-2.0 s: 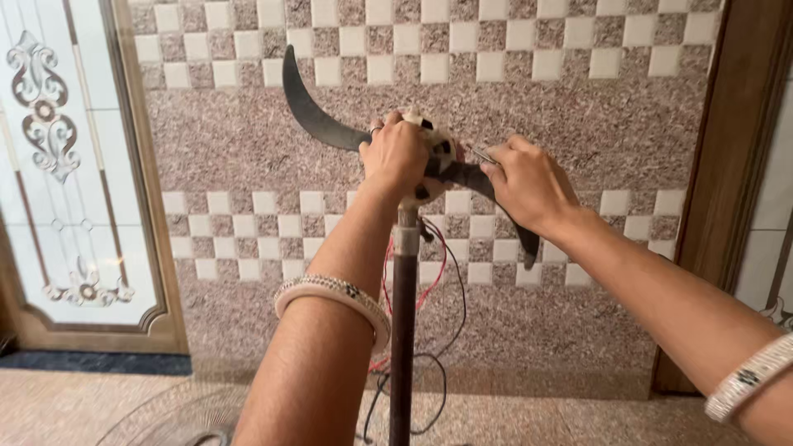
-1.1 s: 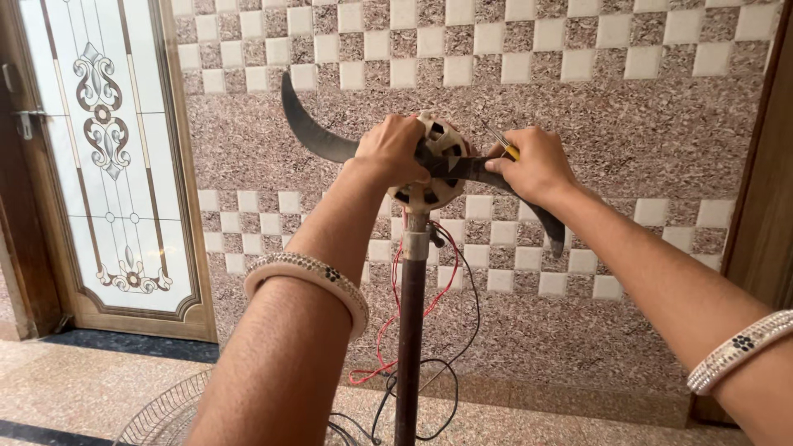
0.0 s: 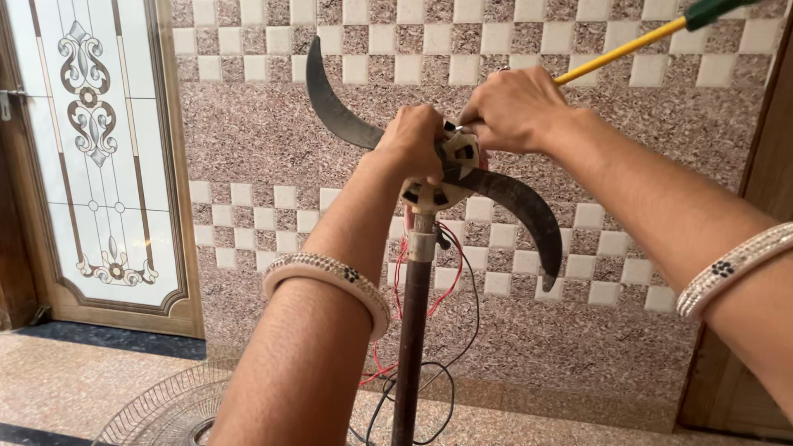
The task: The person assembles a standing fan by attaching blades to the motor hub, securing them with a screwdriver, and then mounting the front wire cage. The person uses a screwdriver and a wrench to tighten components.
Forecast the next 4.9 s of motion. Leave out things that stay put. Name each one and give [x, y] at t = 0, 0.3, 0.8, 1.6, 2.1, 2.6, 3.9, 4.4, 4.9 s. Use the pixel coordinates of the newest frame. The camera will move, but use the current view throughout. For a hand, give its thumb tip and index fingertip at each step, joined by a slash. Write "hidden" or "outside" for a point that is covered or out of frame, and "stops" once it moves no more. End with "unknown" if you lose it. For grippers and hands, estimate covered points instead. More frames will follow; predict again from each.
yellow screwdriver with green handle: [607, 58] [585, 37] [574, 36] [595, 37] [576, 39] [592, 42] [537, 23] [605, 74] [474, 142]
left hand: [435, 182]/[436, 144] [432, 179]/[442, 149] [432, 180]/[444, 144] [439, 179]/[443, 142] [435, 180]/[440, 142] [437, 179]/[445, 139] [434, 180]/[435, 138] [429, 180]/[431, 147] [429, 182]/[420, 140]
right hand: [465, 140]/[472, 129] [478, 124]/[469, 127] [475, 140]/[481, 128] [472, 111]/[493, 120] [474, 137]/[481, 131] [483, 117]/[475, 121] [460, 96]/[461, 113] [454, 135]/[458, 135] [455, 163]/[449, 144]

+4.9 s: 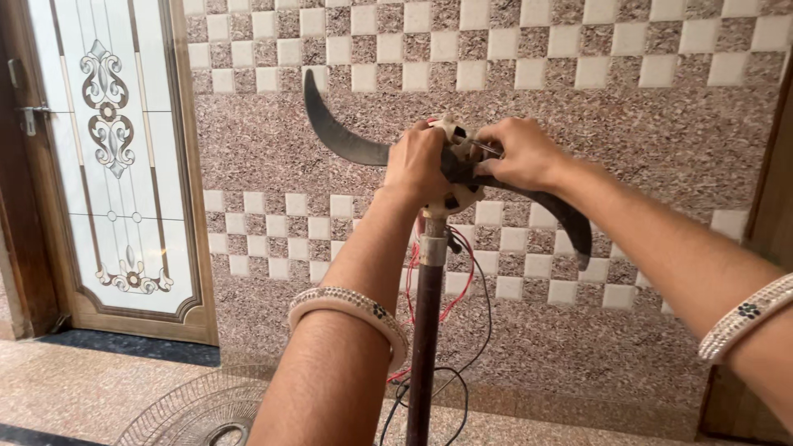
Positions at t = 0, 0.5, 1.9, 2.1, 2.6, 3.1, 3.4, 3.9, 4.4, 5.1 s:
black curved two-wing fan blade: [451, 164] [446, 174] outside outside outside outside outside outside stops
yellow screwdriver with green handle: [493, 150] [586, 256] hidden hidden hidden hidden outside outside outside outside
left hand: [448, 190]/[439, 149] [445, 197]/[439, 169] outside outside outside outside outside outside outside outside
right hand: [474, 171]/[468, 152] [481, 188]/[478, 181] outside outside outside outside outside outside outside outside

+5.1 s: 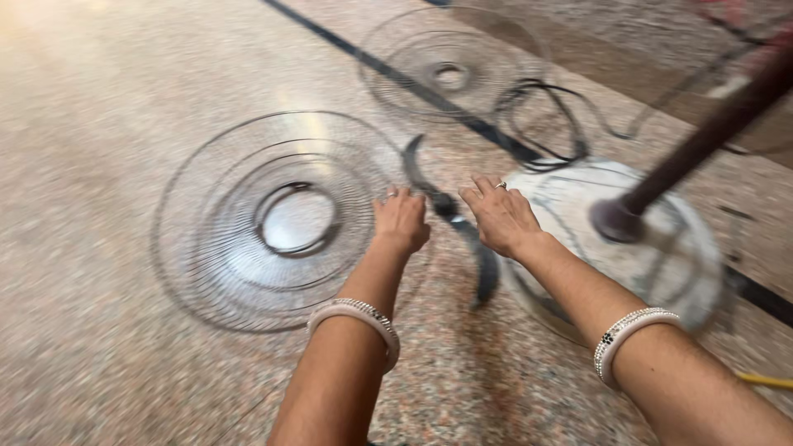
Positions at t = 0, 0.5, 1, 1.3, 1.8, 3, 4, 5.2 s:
left hand: [422, 226]/[420, 205] [301, 259]/[296, 241] [437, 175]/[425, 129] [497, 190]/[499, 140] [498, 163]/[496, 105] unknown
right hand: [485, 221]/[465, 192] [387, 228]/[356, 205] [496, 149]/[484, 101] [601, 156]/[593, 106] [586, 156]/[582, 90] unknown

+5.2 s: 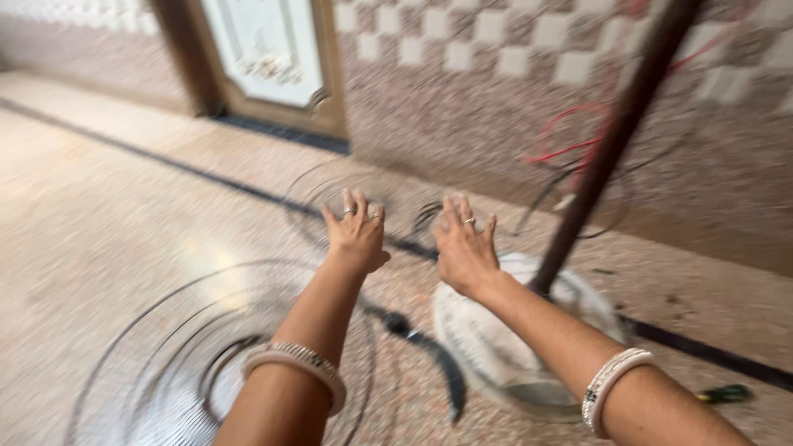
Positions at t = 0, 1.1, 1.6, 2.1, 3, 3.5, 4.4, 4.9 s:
round wire fan guard with wide center ring: [242, 378] [242, 378] [255, 349] [257, 343] [300, 289] [338, 114] hidden outside
left hand: [385, 260]/[378, 205] [285, 364]/[277, 336] [312, 337]/[300, 343] [335, 322]/[296, 328] [391, 250]/[368, 257] [482, 94]/[447, 92] outside outside
right hand: [450, 255]/[441, 235] [322, 355]/[328, 325] [339, 364]/[326, 323] [346, 353]/[332, 319] [427, 248]/[397, 209] [677, 0]/outside outside outside

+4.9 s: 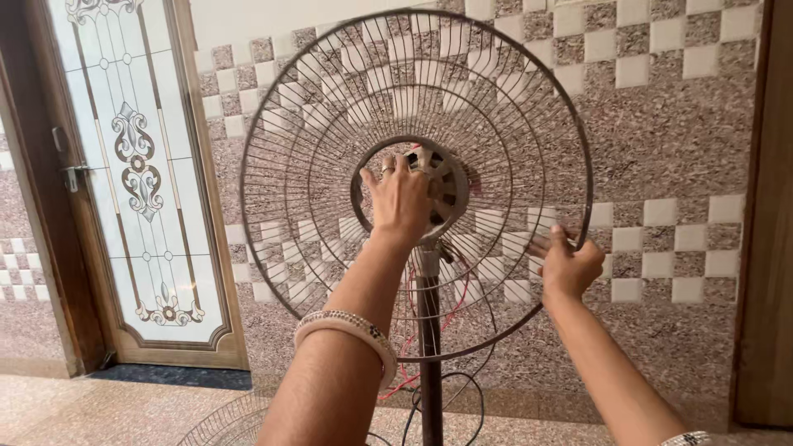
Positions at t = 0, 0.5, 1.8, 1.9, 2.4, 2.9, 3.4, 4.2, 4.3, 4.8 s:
round wire fan guard with wide center ring: [406, 190] [407, 182] [428, 178] [429, 175] [433, 192] [422, 193] [418, 173] [425, 184] [421, 183] [402, 186]
left hand: [427, 204]/[420, 167] [434, 214]/[431, 154] [440, 204]/[454, 151] [436, 200]/[453, 150] [460, 183]/[439, 165] [456, 171]/[442, 161] [458, 146]/[447, 140] [443, 130]/[439, 142] [442, 132]/[439, 143] [408, 132]/[398, 142]
right hand: [557, 225]/[557, 227] [555, 221]/[555, 225] [488, 240]/[504, 185] [492, 235]/[507, 182] [486, 232]/[512, 198] [459, 247]/[494, 217] [487, 242]/[501, 208] [488, 243]/[501, 190] [482, 246]/[496, 193] [476, 238]/[478, 186]

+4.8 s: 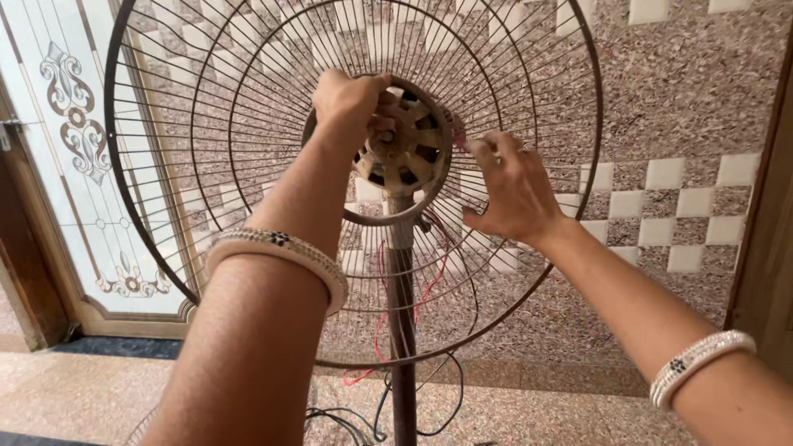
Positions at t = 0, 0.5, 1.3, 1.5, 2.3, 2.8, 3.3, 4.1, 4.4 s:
round wire fan guard with wide center ring: [378, 150] [384, 172] [440, 122] [449, 117] [445, 123] stops
left hand: [385, 81]/[373, 94] [395, 115]/[386, 111] [414, 193]/[421, 65] [421, 178]/[433, 52] [403, 137]/[404, 35] [410, 135]/[406, 42] [390, 114]/[392, 34] [380, 129]/[383, 62] [369, 120]/[382, 57]
right hand: [465, 209]/[468, 149] [465, 215]/[457, 163] [536, 162]/[529, 102] [538, 162]/[539, 92] [531, 173]/[536, 98] [528, 177]/[532, 99] [521, 181]/[530, 99] [522, 194]/[538, 116] [520, 195]/[538, 119]

